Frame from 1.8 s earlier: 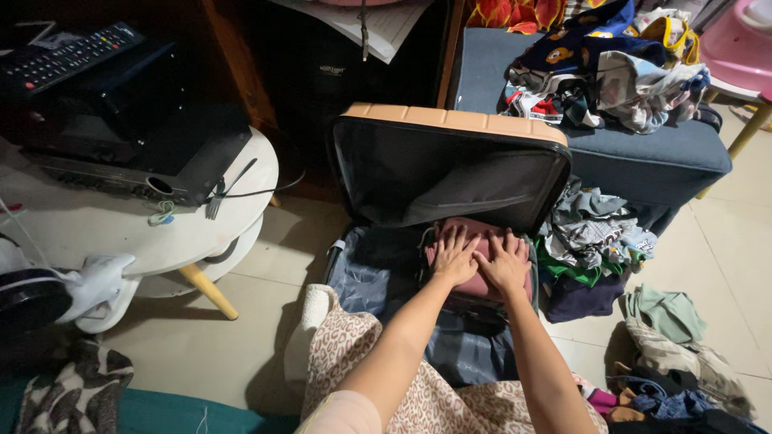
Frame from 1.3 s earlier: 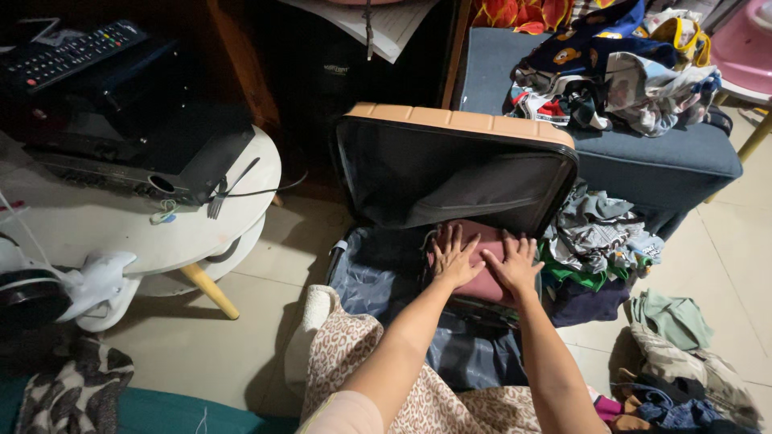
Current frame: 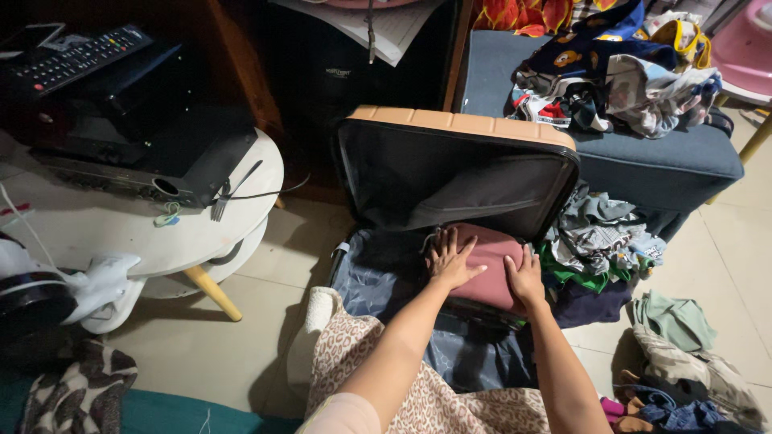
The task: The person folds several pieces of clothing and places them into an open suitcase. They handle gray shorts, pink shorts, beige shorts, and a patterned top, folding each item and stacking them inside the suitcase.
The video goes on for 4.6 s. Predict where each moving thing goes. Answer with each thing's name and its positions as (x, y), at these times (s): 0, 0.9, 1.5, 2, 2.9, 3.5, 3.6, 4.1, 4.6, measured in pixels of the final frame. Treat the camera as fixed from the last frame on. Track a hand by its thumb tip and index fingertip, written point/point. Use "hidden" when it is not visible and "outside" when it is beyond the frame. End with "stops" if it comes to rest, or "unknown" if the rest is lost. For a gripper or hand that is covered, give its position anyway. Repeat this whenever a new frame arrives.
left hand: (484, 271)/(474, 235) (481, 272)/(472, 235) (480, 268)/(470, 233) (479, 269)/(469, 233) (476, 266)/(469, 232) (475, 266)/(462, 229) (475, 265)/(461, 229) (491, 259)/(496, 239) (482, 257)/(476, 230)
right hand: (506, 256)/(529, 240) (479, 252)/(498, 231) (485, 252)/(507, 231) (494, 252)/(511, 231) (479, 255)/(494, 233) (479, 256)/(500, 233) stops

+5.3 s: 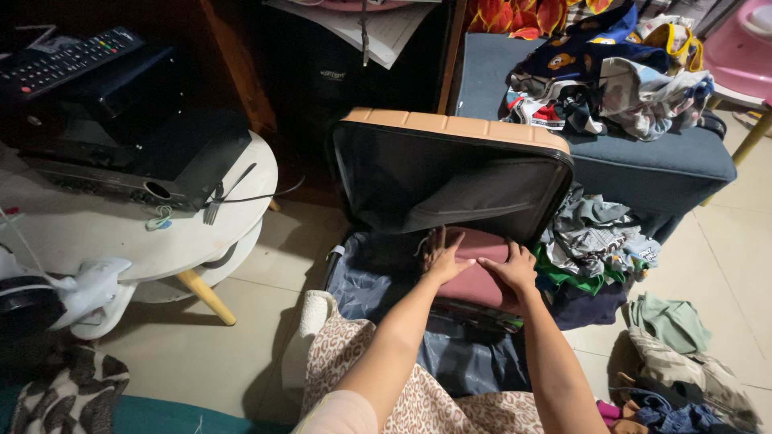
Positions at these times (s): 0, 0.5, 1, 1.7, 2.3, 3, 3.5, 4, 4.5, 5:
left hand: (474, 264)/(462, 231) (471, 264)/(459, 231) (469, 265)/(458, 232) (470, 267)/(456, 232) (471, 268)/(457, 232) (450, 259)/(434, 232) (470, 280)/(473, 256) (471, 285)/(471, 259) (468, 286)/(468, 258) (455, 283)/(455, 258)
right hand: (479, 262)/(509, 236) (481, 261)/(510, 240) (484, 263)/(511, 242) (502, 248)/(517, 239) (475, 257)/(487, 236) (490, 261)/(507, 236) (469, 273)/(474, 245) (480, 262)/(499, 237) (485, 265)/(507, 240) (525, 279)/(533, 265)

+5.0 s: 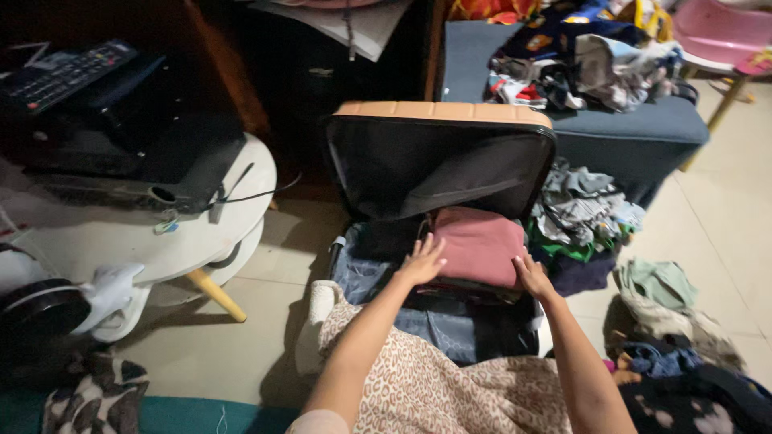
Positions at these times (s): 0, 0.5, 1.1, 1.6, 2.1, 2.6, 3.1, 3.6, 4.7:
beige camouflage shorts: (673, 328) (673, 328) (682, 321) (686, 326) (661, 265) (594, 231) (542, 243) (538, 252) (514, 265)
left hand: (446, 263)/(444, 239) (444, 274)/(444, 249) (438, 277)/(446, 260) (436, 274)/(443, 258) (437, 271)/(444, 257) (459, 284)/(451, 246) (480, 251)/(476, 222) (466, 250)/(473, 225) (518, 203)/(515, 194)
right hand: (511, 252)/(517, 238) (554, 284)/(555, 279) (611, 320)/(629, 308) (653, 295)/(664, 304) (716, 257)/(699, 263) (683, 211)/(671, 202) (611, 178)/(605, 173) (609, 206)/(603, 190) (563, 224)/(572, 214)

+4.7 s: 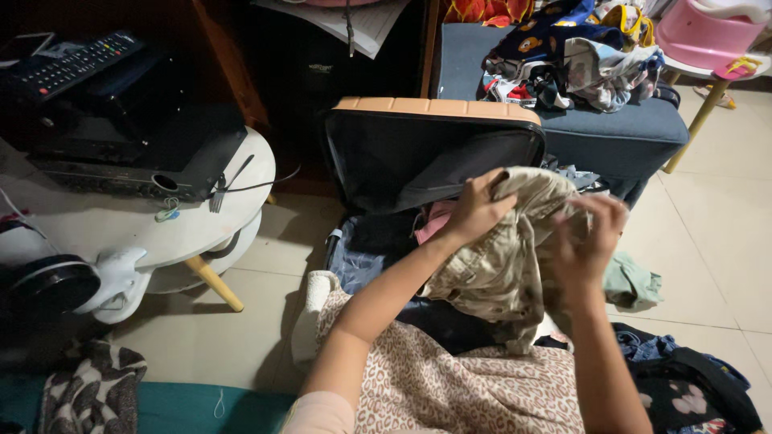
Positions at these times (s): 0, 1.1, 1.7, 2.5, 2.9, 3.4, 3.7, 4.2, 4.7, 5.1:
beige camouflage shorts: (509, 256) (500, 252) (506, 260) (485, 235) (467, 257) (463, 248) (477, 252) (485, 248) (485, 230) (477, 220)
left hand: (515, 194)/(512, 186) (518, 187)/(520, 173) (536, 191)/(542, 175) (449, 181)/(467, 148) (496, 218)/(493, 192) (481, 202)/(483, 178) (468, 187)/(468, 167) (433, 175)/(430, 172) (399, 215)/(434, 211) (425, 213)/(429, 197)
right hand: (557, 215)/(565, 206) (533, 251)/(534, 230) (550, 204)/(554, 191) (573, 186)/(587, 172) (514, 197)/(528, 182) (498, 273)/(490, 244) (511, 270)/(505, 264) (520, 222)/(514, 220) (513, 207)/(517, 177) (518, 212)/(522, 175)

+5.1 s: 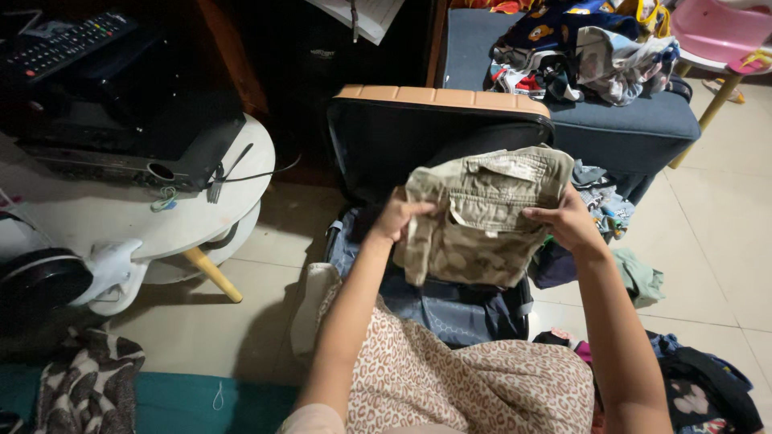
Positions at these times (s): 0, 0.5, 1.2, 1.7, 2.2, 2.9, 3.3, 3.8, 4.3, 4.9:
beige camouflage shorts: (482, 217) (478, 207) (491, 204) (483, 209) (473, 220) (478, 226) (475, 227) (476, 228) (477, 228) (483, 230)
left hand: (429, 209)/(433, 192) (433, 176)/(431, 165) (451, 202)/(446, 159) (447, 205)/(444, 178) (444, 223)/(426, 188) (462, 222)/(465, 195) (481, 248)/(473, 211) (473, 237)/(466, 205) (469, 239)/(462, 207) (446, 250)/(453, 218)
right hand: (526, 210)/(531, 172) (524, 190)/(529, 172) (526, 215)/(531, 174) (516, 205)/(522, 194) (499, 224)/(507, 217) (503, 229)/(522, 196) (485, 217)/(494, 200) (488, 222)/(499, 206) (496, 215)/(520, 201) (507, 211)/(517, 203)

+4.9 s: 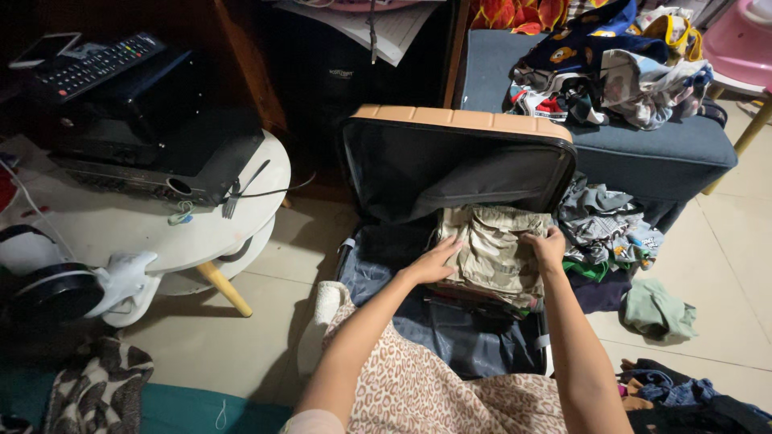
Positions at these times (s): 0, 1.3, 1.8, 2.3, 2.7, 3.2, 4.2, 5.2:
beige camouflage shorts: (495, 251) (426, 256) (400, 264) (385, 276) (388, 269) (384, 268) stops
left hand: (456, 270)/(464, 238) (385, 232)/(392, 228) (368, 237)/(358, 232) (356, 261)/(344, 245) (363, 257)/(354, 230) (370, 250)/(368, 224) (366, 262)/(365, 247) (367, 246)/(343, 229)
right hand: (520, 232)/(531, 224) (463, 230)/(468, 225) (423, 266)/(436, 235) (399, 285)/(408, 246) (404, 284)/(405, 244) (394, 268)/(393, 239) (401, 263)/(381, 234) (405, 254)/(420, 231)

